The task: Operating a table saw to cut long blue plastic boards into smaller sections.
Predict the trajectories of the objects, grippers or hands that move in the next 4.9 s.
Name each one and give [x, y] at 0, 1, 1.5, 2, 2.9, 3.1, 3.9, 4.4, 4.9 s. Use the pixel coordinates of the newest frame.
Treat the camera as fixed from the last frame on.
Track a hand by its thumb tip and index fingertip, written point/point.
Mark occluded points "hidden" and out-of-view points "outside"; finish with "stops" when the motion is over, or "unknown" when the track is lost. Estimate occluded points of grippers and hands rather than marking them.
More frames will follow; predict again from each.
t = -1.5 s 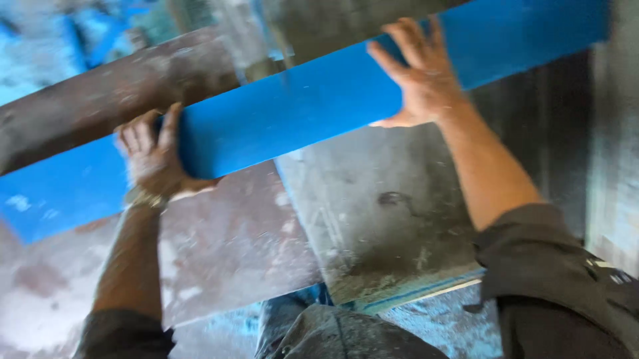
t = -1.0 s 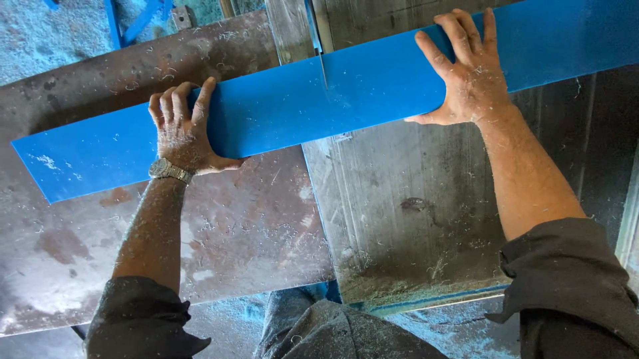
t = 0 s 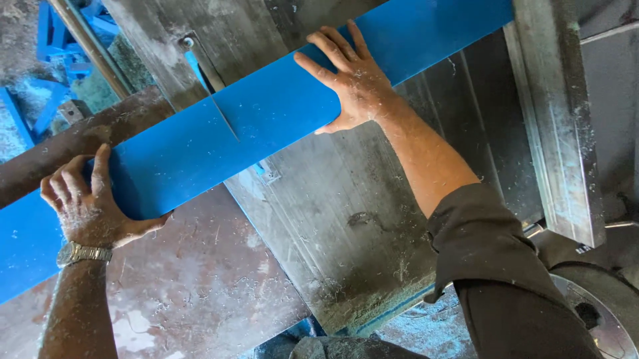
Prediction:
blue plastic board: [230, 133] [80, 191] [62, 184] [53, 292] [355, 266] [372, 266] [422, 192] [420, 182] [407, 150]
blue plastic board section: hidden [335, 53] [304, 20] hidden hidden hidden hidden hidden hidden
left hand: [160, 222]/[104, 152] [159, 209]/[89, 130] [147, 208]/[75, 127] [140, 295]/[65, 238] [414, 292]/[397, 242] [436, 288]/[422, 237] [473, 213]/[468, 152] [426, 223]/[417, 165] [415, 196]/[408, 129]
right hand: [325, 131]/[297, 59] [324, 106]/[301, 34] [307, 67]/outside unknown

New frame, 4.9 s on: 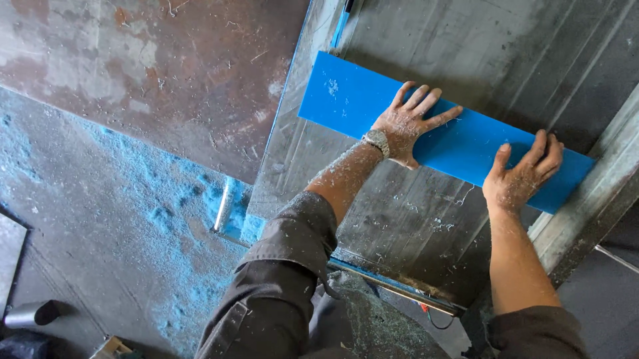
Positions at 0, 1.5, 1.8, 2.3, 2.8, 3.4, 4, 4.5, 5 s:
blue plastic board: [441, 133] [469, 121] [477, 115] [478, 107] [488, 96] [494, 83] [494, 71] [502, 60] [507, 45]
left hand: [409, 173]/[461, 108] [434, 160]/[490, 94] [435, 155]/[491, 90] [438, 150]/[496, 82] [441, 138]/[500, 67] [443, 132]/[504, 60] [453, 121]/[516, 45] [458, 110]/[526, 31] [462, 98]/[534, 17]
right hand: [503, 144]/[540, 131] [453, 164]/[507, 111] [455, 156]/[509, 104] [459, 150]/[514, 95] [464, 142]/[516, 86] [467, 130]/[521, 78] [472, 122]/[534, 58] [478, 111]/[544, 46] [486, 98]/[553, 34]

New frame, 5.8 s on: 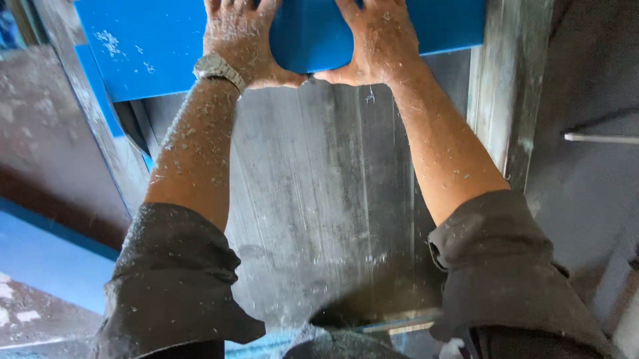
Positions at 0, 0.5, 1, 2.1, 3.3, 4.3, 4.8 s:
blue plastic board: [285, 30] outside outside [69, 132] hidden hidden hidden
long blue plastic board: [50, 254] [50, 254] [50, 254] outside outside outside [89, 354]
right hand: [327, 73]/outside [311, 10]/outside [314, 71]/[329, 31] [154, 347]/[165, 309] [307, 349]/[343, 336] [294, 305]/[283, 258] [356, 270]/[347, 212]

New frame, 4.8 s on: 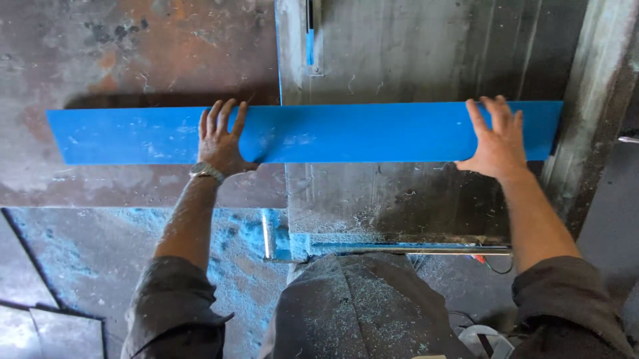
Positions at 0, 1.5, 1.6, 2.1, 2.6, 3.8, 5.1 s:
long blue plastic board: [305, 133] [289, 135] [288, 138] [285, 109] [289, 90] [309, 89] [295, 80]
left hand: [257, 169]/[243, 102] [219, 171]/[214, 102] [219, 171]/[214, 103] [221, 148]/[216, 75] [223, 136]/[220, 61] [223, 132]/[219, 60] [222, 126]/[222, 54]
right hand: [457, 166]/[468, 102] [431, 163]/[450, 103] [433, 165]/[448, 104] [442, 140]/[457, 73] [443, 128]/[461, 59] [360, 124]/[384, 59] [360, 119]/[383, 57]

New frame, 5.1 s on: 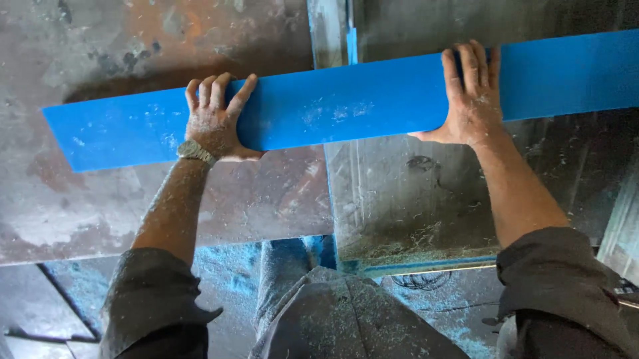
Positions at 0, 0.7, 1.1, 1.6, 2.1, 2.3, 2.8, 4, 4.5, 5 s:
long blue plastic board: [351, 103] [360, 100] [363, 92] [355, 83] [347, 71] [348, 68] [352, 58] [353, 41] [354, 35] [349, 30]
left hand: [258, 159]/[254, 79] [256, 158]/[251, 75] [260, 149]/[252, 67] [259, 141]/[252, 55] [257, 134]/[248, 45] [255, 131]/[247, 41] [252, 124]/[246, 31] [252, 109]/[240, 11] [249, 106]/[242, 6] [244, 102]/[238, 2]
right hand: [415, 131]/[446, 58] [414, 132]/[447, 50] [416, 125]/[448, 43] [419, 115]/[450, 34] [418, 104]/[449, 20] [417, 101]/[449, 16] [420, 94]/[451, 8] [419, 80]/outside [422, 74]/outside [415, 72]/outside

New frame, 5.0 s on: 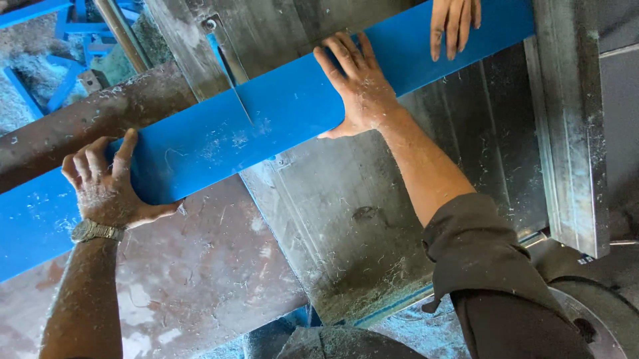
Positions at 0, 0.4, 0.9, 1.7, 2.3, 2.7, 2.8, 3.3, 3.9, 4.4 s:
long blue plastic board: [252, 123] [253, 122] [253, 119] [252, 114] [251, 114] [251, 113] [251, 113] [248, 111] [91, 168] [68, 150]
left hand: [174, 214]/[135, 134] [176, 212]/[135, 132] [175, 209]/[132, 127] [176, 205]/[132, 124] [175, 205]/[131, 124] [175, 204]/[129, 123] [175, 205]/[130, 123] [174, 203]/[126, 121] [165, 196]/[116, 110] [150, 179]/[90, 90]
right hand: [327, 136]/[319, 53] [326, 135]/[319, 51] [326, 131]/[318, 47] [329, 123]/[318, 43] [329, 122]/[318, 43] [330, 121]/[318, 41] [330, 122]/[318, 41] [327, 121]/[316, 40] [317, 99]/[307, 14] unknown

